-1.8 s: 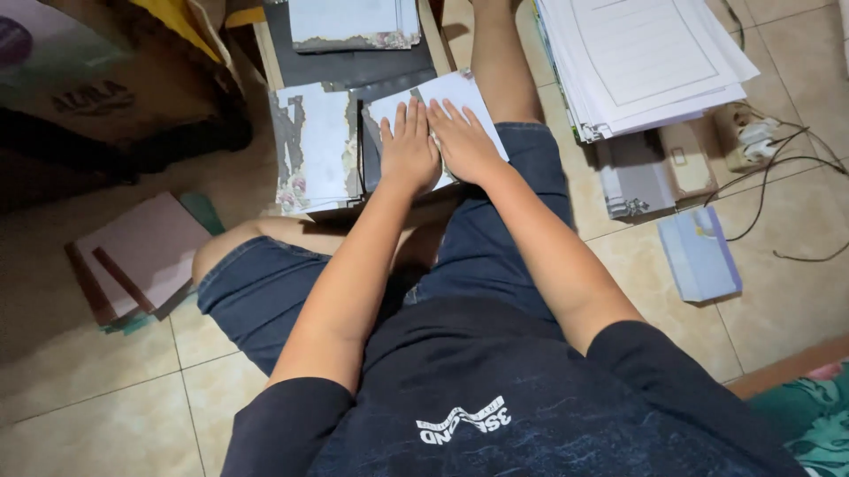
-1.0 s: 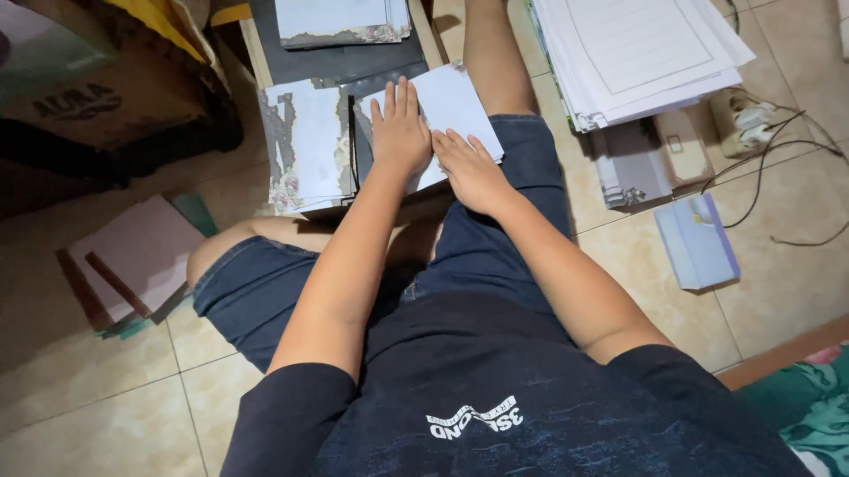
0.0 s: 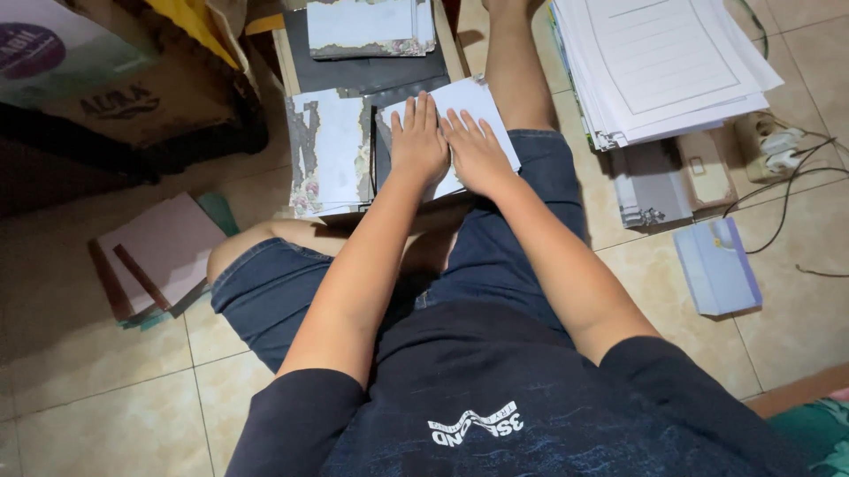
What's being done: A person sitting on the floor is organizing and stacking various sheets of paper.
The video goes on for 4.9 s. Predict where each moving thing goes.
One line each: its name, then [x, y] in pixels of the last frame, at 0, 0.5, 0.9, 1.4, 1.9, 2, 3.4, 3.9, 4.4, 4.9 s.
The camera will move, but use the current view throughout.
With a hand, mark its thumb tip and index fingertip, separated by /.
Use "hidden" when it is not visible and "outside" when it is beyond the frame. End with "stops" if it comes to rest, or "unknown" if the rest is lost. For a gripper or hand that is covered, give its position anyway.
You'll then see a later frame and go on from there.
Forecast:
white card with grey floral border: [419, 148] [415, 139] [416, 141] [414, 142] [412, 145] [416, 142] [421, 161] [332, 145] [327, 138] [327, 138]
white card with grey floral border: hidden hidden hidden hidden hidden hidden [441, 127] [441, 127] [446, 129] [445, 107]
left hand: [437, 131]/[429, 101] [439, 129]/[428, 97] [439, 137]/[428, 103] [437, 131]/[422, 99] [433, 136]/[417, 103] [436, 135]/[422, 102] [450, 195]/[458, 171] [384, 189]/[382, 175] [462, 149]/[456, 120] [420, 115]/[337, 102]
right hand: [458, 145]/[443, 122] [455, 134]/[442, 103] [458, 140]/[445, 107] [464, 162]/[443, 130] [463, 177]/[446, 143] [464, 171]/[448, 137] [467, 125]/[451, 96] [465, 124]/[456, 101] [486, 132]/[508, 120] [512, 114]/[509, 101]

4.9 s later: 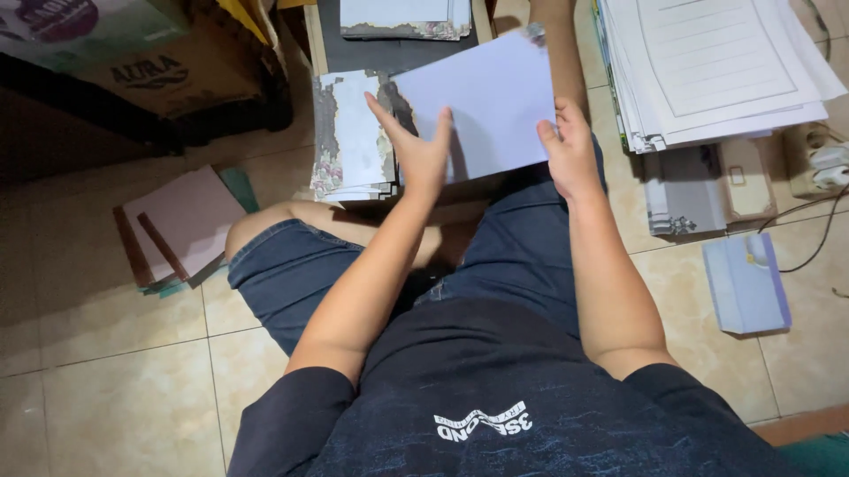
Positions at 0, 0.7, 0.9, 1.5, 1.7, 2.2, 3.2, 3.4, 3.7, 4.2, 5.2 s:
white card with grey floral border: [475, 109] [492, 106] [479, 117] [472, 129] [448, 133] [449, 131] [451, 127] [451, 125] [447, 126] [454, 123] [452, 115]
left hand: [447, 112]/[365, 93] [444, 130]/[430, 114] [441, 129]/[417, 111] [477, 130]/[475, 108] [447, 110]/[447, 90] [472, 125]/[464, 90] [468, 123]/[462, 90] [470, 123]/[458, 88] [470, 116]/[463, 79] [465, 124]/[460, 89] [470, 123]/[463, 87]
right hand: [542, 117]/[540, 104] [527, 131]/[529, 115] [530, 131]/[530, 112] [522, 131]/[514, 108] [496, 140]/[476, 128] [492, 155]/[480, 119] [479, 135]/[473, 101] [489, 157]/[477, 123] [474, 122]/[475, 85] [486, 126]/[480, 90] [475, 123]/[479, 89]

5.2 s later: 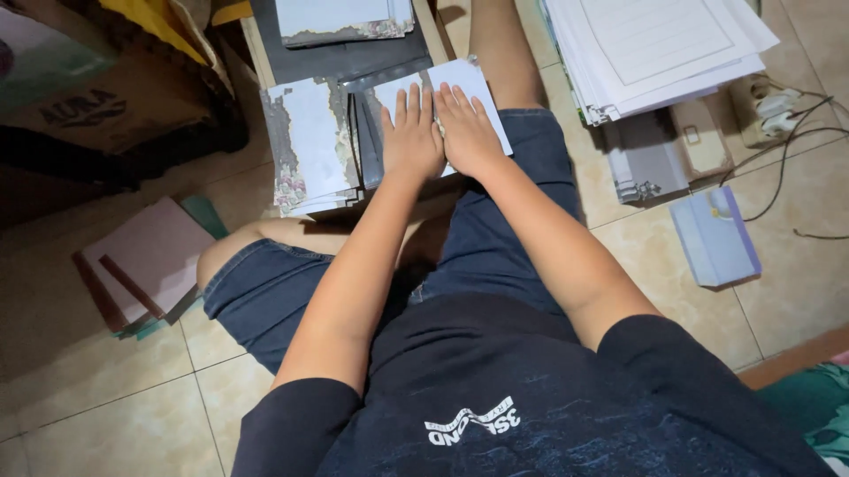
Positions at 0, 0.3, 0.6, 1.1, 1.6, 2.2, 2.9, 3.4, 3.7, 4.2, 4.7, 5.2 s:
right hand: [439, 127]/[438, 92] [456, 156]/[444, 124] [445, 128]/[442, 95] [445, 133]/[439, 100] [447, 133]/[441, 97] [448, 145]/[439, 113] [461, 161]/[448, 126] [458, 166]/[450, 134] [439, 124]/[437, 90] [446, 132]/[439, 101] [459, 143]/[447, 109] [463, 147]/[448, 115]

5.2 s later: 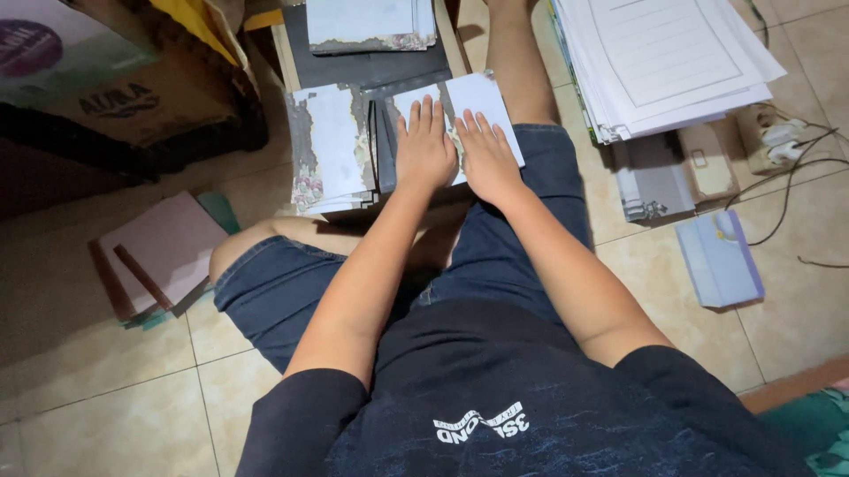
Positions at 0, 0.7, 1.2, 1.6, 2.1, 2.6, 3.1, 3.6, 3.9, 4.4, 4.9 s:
white card with grey floral border: [422, 136] [423, 138] [421, 140] [420, 166] [328, 150] [325, 143] [321, 84] [319, 64] [311, 64] stops
white card with grey floral border: hidden hidden hidden [446, 129] [446, 129] [448, 132] [441, 76] [436, 50] stops
small wooden table with dark top: [373, 69] [373, 69] [373, 69] [373, 69] [373, 69] [371, 70] [368, 28] [367, 40] [360, 32] stops
stack of folded floral cards: [333, 147] [333, 147] [333, 147] [333, 147] [333, 147] [330, 145] [325, 87] [322, 68] [313, 68] stops
stack of unfolded floral sheets: [452, 129] [452, 129] [452, 129] [452, 129] [452, 129] [453, 130] [444, 78] [438, 53] stops
left hand: [446, 137]/[437, 105] [448, 137]/[441, 106] [460, 157]/[454, 121] [439, 202]/[444, 170] [390, 194]/[369, 160] [373, 202]/[360, 148] [359, 129]/[352, 91] [371, 116]/[350, 73] [371, 110]/[349, 66] [354, 115]/[346, 70] [268, 101]/[221, 95]
right hand: [470, 151]/[458, 119] [472, 149]/[459, 118] [461, 121]/[453, 89] [470, 121]/[461, 93] [407, 210]/[413, 157] [443, 189]/[413, 134] [437, 128]/[408, 79] [432, 113]/[402, 59] [434, 103]/[401, 52] [427, 111]/[399, 56] [410, 141]/[418, 82]

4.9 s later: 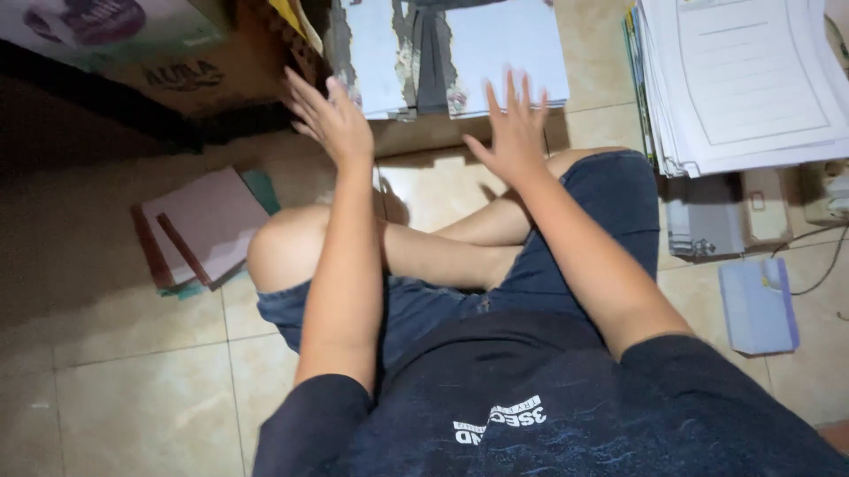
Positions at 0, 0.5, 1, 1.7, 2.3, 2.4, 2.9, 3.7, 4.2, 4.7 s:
white card with grey floral border: [371, 56] [371, 56] [371, 56] [371, 56] [377, 87] [378, 104] [384, 125] [383, 129] [381, 122] [381, 114]
white card with grey floral border: [503, 57] [503, 57] [503, 57] [503, 57] [502, 83] [506, 100] [503, 122] [507, 135] stops
small wooden table with dark top: [427, 16] [427, 16] [427, 16] outside [431, 16] [436, 29] [435, 62] [436, 50] stops
stack of folded floral cards: hidden hidden hidden hidden outside [449, 5] [442, 29] [442, 37] [442, 37] [442, 26]
stack of folded floral cards: [373, 60] [373, 60] [373, 60] [373, 60] [380, 92] [381, 109] [387, 129] [387, 132] [385, 127] [384, 118]
stack of unfolded floral sheets: [503, 60] [503, 60] [503, 60] [503, 60] [503, 88] [507, 104] [503, 124] [507, 137] [503, 130] [503, 130]
left hand: [335, 81]/[290, 70] [274, 130]/[272, 130] [337, 75]/[320, 55] [349, 123]/[339, 141] [300, 131]/[332, 136] [296, 136]/[341, 148] [333, 129]/[342, 159] [364, 142]/[353, 150] [362, 143]/[349, 125] [345, 145]/[339, 132]
right hand: [468, 138]/[487, 79] [514, 205]/[498, 178] [480, 183]/[469, 176] [536, 108]/[570, 118] [619, 101]/[578, 103] [610, 104]/[573, 113] [554, 134]/[558, 133] [558, 144]/[558, 131] [525, 109]/[545, 81] [444, 57]/[444, 31]

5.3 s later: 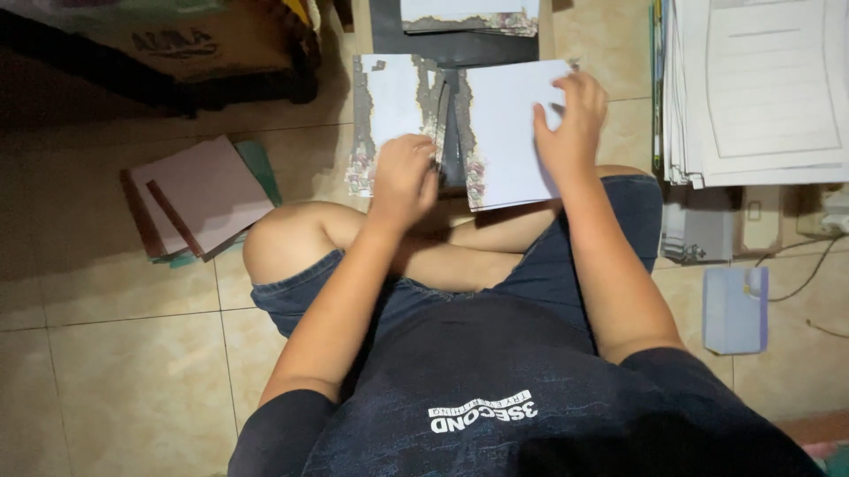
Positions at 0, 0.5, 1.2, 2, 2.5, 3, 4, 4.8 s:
white card with grey floral border: [519, 135] [513, 136] [510, 133] [479, 137] [483, 131] [481, 134] [485, 125] [482, 142]
left hand: [430, 172]/[435, 148] [523, 158]/[524, 121] [521, 165]/[517, 126] [509, 132]/[507, 92] [516, 119]/[507, 77] [505, 119]/[502, 79] [508, 116]/[508, 76] [510, 122]/[511, 85]
right hand: [539, 109]/[553, 86] [550, 151]/[579, 130] [571, 146]/[579, 139] [510, 186]/[517, 136] [531, 194]/[543, 145] [523, 141]/[516, 104] [520, 114]/[521, 74] [528, 161]/[524, 124]

